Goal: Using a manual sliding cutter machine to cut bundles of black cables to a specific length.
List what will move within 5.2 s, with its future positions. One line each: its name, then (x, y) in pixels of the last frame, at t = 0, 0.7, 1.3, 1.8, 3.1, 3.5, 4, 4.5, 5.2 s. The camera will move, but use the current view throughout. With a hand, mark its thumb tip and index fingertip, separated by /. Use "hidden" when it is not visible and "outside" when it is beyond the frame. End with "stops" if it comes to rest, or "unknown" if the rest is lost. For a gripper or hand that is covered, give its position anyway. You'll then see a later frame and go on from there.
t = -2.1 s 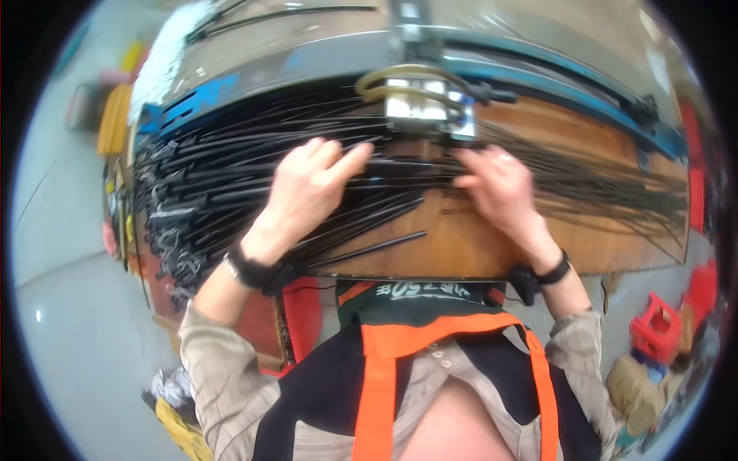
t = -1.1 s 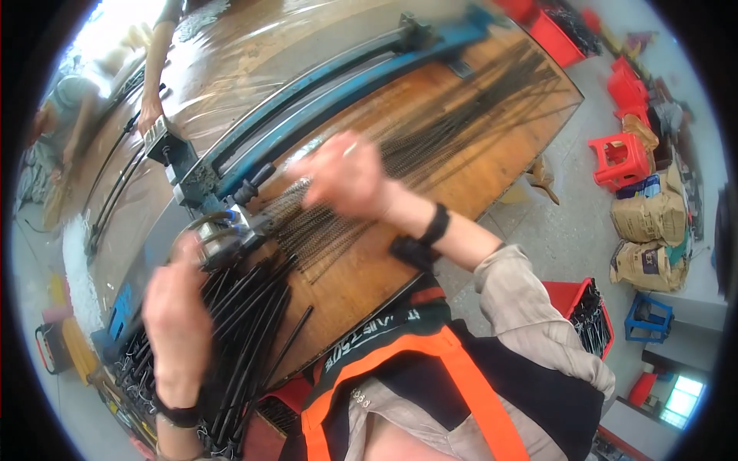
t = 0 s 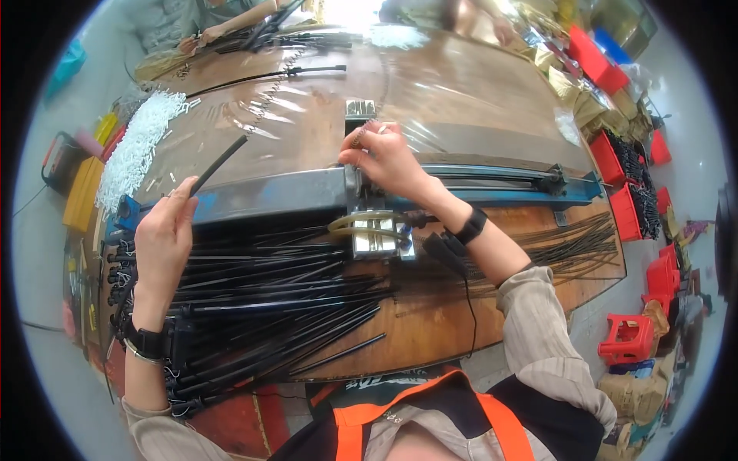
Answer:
black rod with handle: (188, 192) (225, 201) (229, 188) (231, 185) (217, 147) stops
black rod with handle: hidden hidden hidden hidden (258, 308) (312, 289) (327, 255) (375, 260) (159, 202)
long thin coil spring: (294, 58) (441, 170) (452, 173) (418, 169) hidden hidden hidden hidden hidden
long thin coil spring: hidden hidden hidden hidden (467, 291) (475, 260) (488, 264) (510, 273) (375, 76)
left hand: (190, 203)/(192, 175) (265, 196)/(275, 183) (338, 177)/(325, 182) (331, 169)/(319, 174) (313, 286)/(309, 284) (328, 283)/(339, 269) (327, 258)/(351, 237) (342, 251)/(384, 228) (159, 212)/(155, 188)
right hand: (343, 158)/(345, 153) (510, 173)/(507, 170) (523, 175)/(525, 172) (464, 229)/(461, 215) (386, 284)/(389, 277) (437, 261)/(438, 258) (455, 279)/(457, 265) (464, 261)/(472, 240) (342, 163)/(342, 156)

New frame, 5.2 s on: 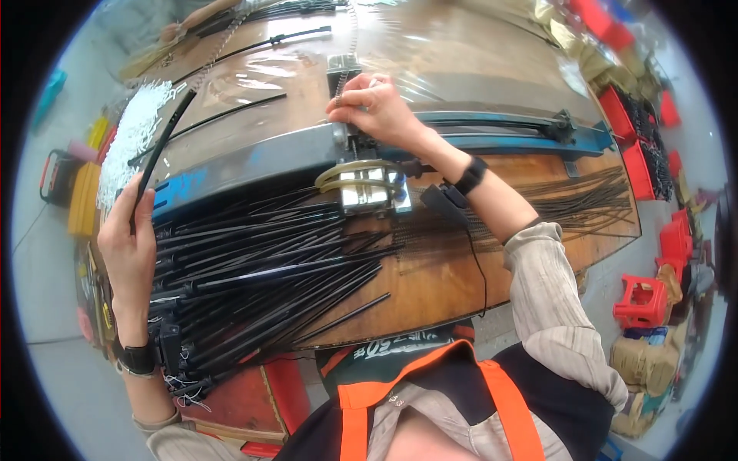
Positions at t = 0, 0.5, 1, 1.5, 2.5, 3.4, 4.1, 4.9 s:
black rod with handle: (144, 184) (182, 176) (209, 162) (230, 152) (237, 131) (206, 122) stops
black rod with handle: hidden hidden hidden hidden hidden (276, 273) (323, 174) (208, 78)
long thin coil spring: (349, 23) (379, 95) (445, 114) (423, 109) hidden hidden hidden hidden
long thin coil spring: hidden hidden hidden hidden hidden (472, 213) (529, 177) (456, 67)
left hand: (145, 193)/(139, 171) (197, 172)/(198, 151) (321, 129)/(307, 135) (319, 129)/(308, 135) (284, 126)/(292, 115) (344, 251)/(341, 243) (355, 159)/(406, 130) (183, 101)/(185, 81)
right hand: (329, 116)/(329, 109) (472, 106)/(466, 101) (532, 118)/(533, 115) (484, 164)/(477, 149) (437, 233)/(436, 215) (430, 209)/(424, 204) (517, 181)/(511, 165) (412, 117)/(413, 115)

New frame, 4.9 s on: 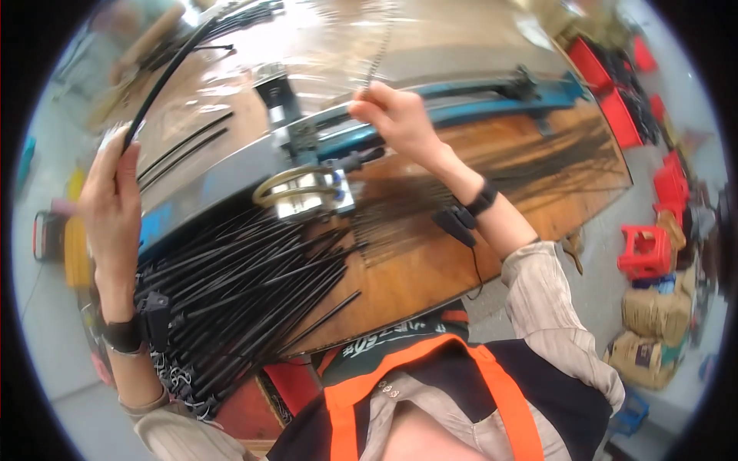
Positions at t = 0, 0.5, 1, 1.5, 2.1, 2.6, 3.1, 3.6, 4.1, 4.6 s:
black rod with handle: (127, 141) (127, 232) (163, 209) (175, 194) (190, 182) (193, 195) (165, 174) (177, 116) (177, 116) hidden
black rod with handle: hidden hidden hidden hidden hidden hidden hidden (252, 242) (255, 201) (132, 176)
long thin coil spring: (381, 46) (186, 64) (358, 98) (386, 95) (358, 103) hidden hidden hidden hidden hidden
long thin coil spring: hidden hidden hidden hidden hidden hidden (434, 218) (459, 190) (480, 162) (299, 64)
black machine lever: (369, 156) (369, 156) (369, 156) (369, 156) (369, 156) (379, 175) (369, 156) stops
left hand: (124, 157)/(122, 138) (125, 240)/(119, 226) (182, 202)/(185, 189) (260, 149)/(250, 155) (260, 144)/(253, 153) (267, 157)/(258, 165) (202, 176)/(198, 174) (269, 250)/(277, 225) (280, 199)/(288, 178) (134, 191)/(134, 169)
right hand: (353, 109)/(355, 106) (251, 136)/(255, 131) (458, 79)/(454, 75) (483, 83)/(486, 82) (417, 167)/(411, 146) (397, 179)/(388, 167) (362, 256)/(356, 247) (407, 206)/(413, 193) (422, 168)/(427, 145) (440, 130)/(437, 117)

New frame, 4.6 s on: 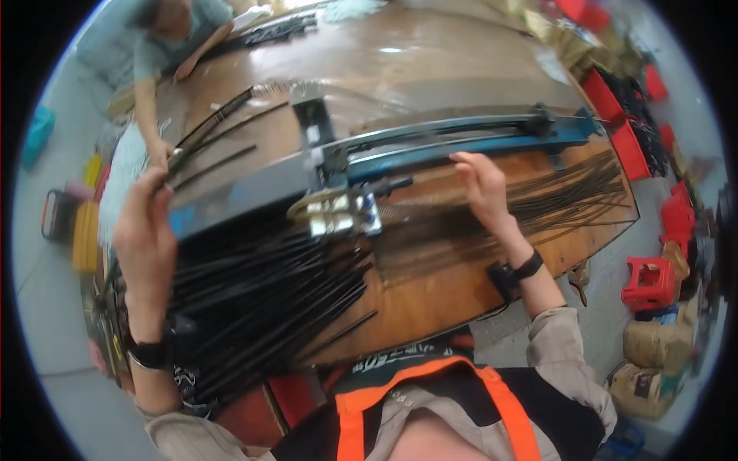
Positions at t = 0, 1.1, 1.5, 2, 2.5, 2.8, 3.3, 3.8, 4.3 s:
black rod with handle: (161, 179) (205, 204) (197, 202) (208, 195) (218, 192) (225, 182) hidden hidden hidden
black rod with handle: (323, 346) (323, 346) (323, 346) (323, 346) (323, 346) (323, 346) (294, 356) (294, 368) (339, 369)
long thin coil spring: (334, 92) (412, 124) (417, 126) (405, 128) hidden hidden hidden hidden hidden
long thin coil spring: hidden hidden hidden hidden hidden hidden (470, 261) (478, 266) (502, 261)
left hand: (162, 195)/(165, 173) (238, 193)/(236, 187) (287, 167)/(277, 170) (282, 165)/(273, 173) (280, 165)/(269, 172) (289, 157)/(280, 157) (324, 326)/(317, 325) (358, 335)/(349, 335) (346, 334)/(338, 324)
right hand: (458, 164)/(455, 151) (502, 116)/(498, 113) (500, 116)/(503, 114) (457, 171)/(449, 158) (405, 194)/(402, 178) (400, 194)/(404, 187) (391, 295)/(388, 286) (405, 302)/(383, 292) (418, 278)/(402, 269)

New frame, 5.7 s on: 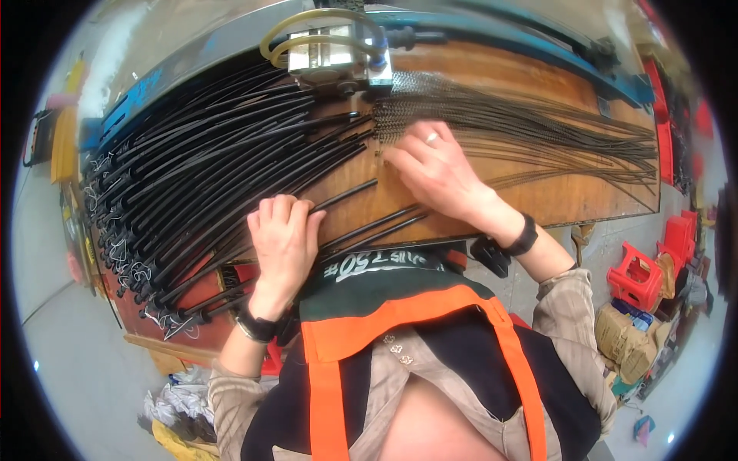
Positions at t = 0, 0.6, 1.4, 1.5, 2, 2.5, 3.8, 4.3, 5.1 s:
black rod with handle: (277, 228) (296, 245) (320, 242) (320, 242) (320, 242) (320, 242) (320, 242) (320, 242) hidden
black rod with handle: hidden hidden (281, 225) (285, 226) (307, 228) (307, 228) (307, 228) (307, 228) hidden
black rod with handle: hidden hidden hidden hidden (266, 199) (279, 221) (303, 218) (303, 218) hidden
long thin coil spring: hidden hidden hidden hidden (508, 142) (510, 156) (514, 160) hidden hidden
long thin coil spring: hidden hidden hidden hidden hidden hidden (509, 144) (516, 162) hidden
left hand: (317, 212)/(311, 206) (347, 226)/(345, 215) (311, 217)/(306, 210) (311, 218)/(305, 212) (307, 189)/(299, 182) (315, 207)/(306, 200) (311, 195)/(304, 190) (316, 204)/(310, 199) (351, 249)/(347, 209)
right hand: (396, 163)/(385, 149) (393, 210)/(381, 195) (389, 177)/(385, 161) (391, 180)/(389, 162) (415, 153)/(408, 136) (388, 170)/(386, 155) (394, 162)/(395, 154) (409, 172)/(409, 164) (437, 214)/(435, 175)

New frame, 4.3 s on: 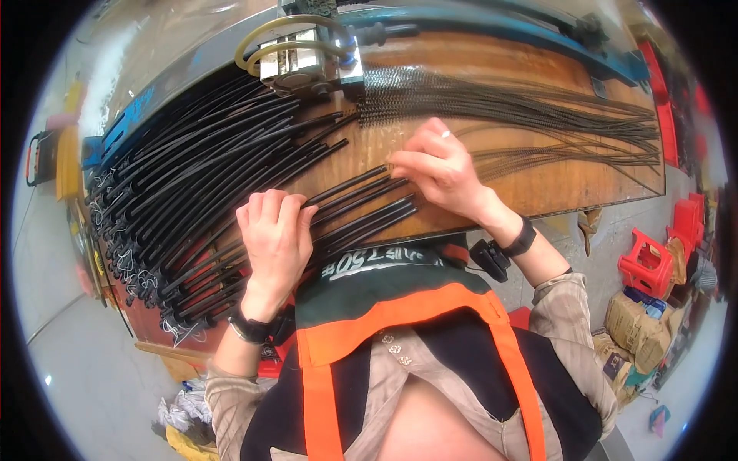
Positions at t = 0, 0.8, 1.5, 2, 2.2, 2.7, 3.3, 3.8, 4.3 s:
bunch of black rods with springs: hidden (382, 211) (358, 207) (365, 197) (374, 168) (475, 31) (457, 54) (412, 96) (328, 166)
left hand: (309, 206)/(303, 201) (348, 249)/(341, 209) (344, 222)/(347, 209) (341, 225)/(329, 209) (340, 198)/(323, 181) (386, 13)/outside (365, 66)/(389, 37) (332, 120)/(344, 87) (266, 191)/(278, 150)
right hand: (398, 168)/(397, 160) (432, 209)/(427, 170) (445, 172)/(439, 150) (451, 156)/(457, 150) (468, 144)/(466, 125) (551, 83)/(553, 58) (545, 81)/(555, 53) (511, 85)/(511, 78) (451, 144)/(444, 121)

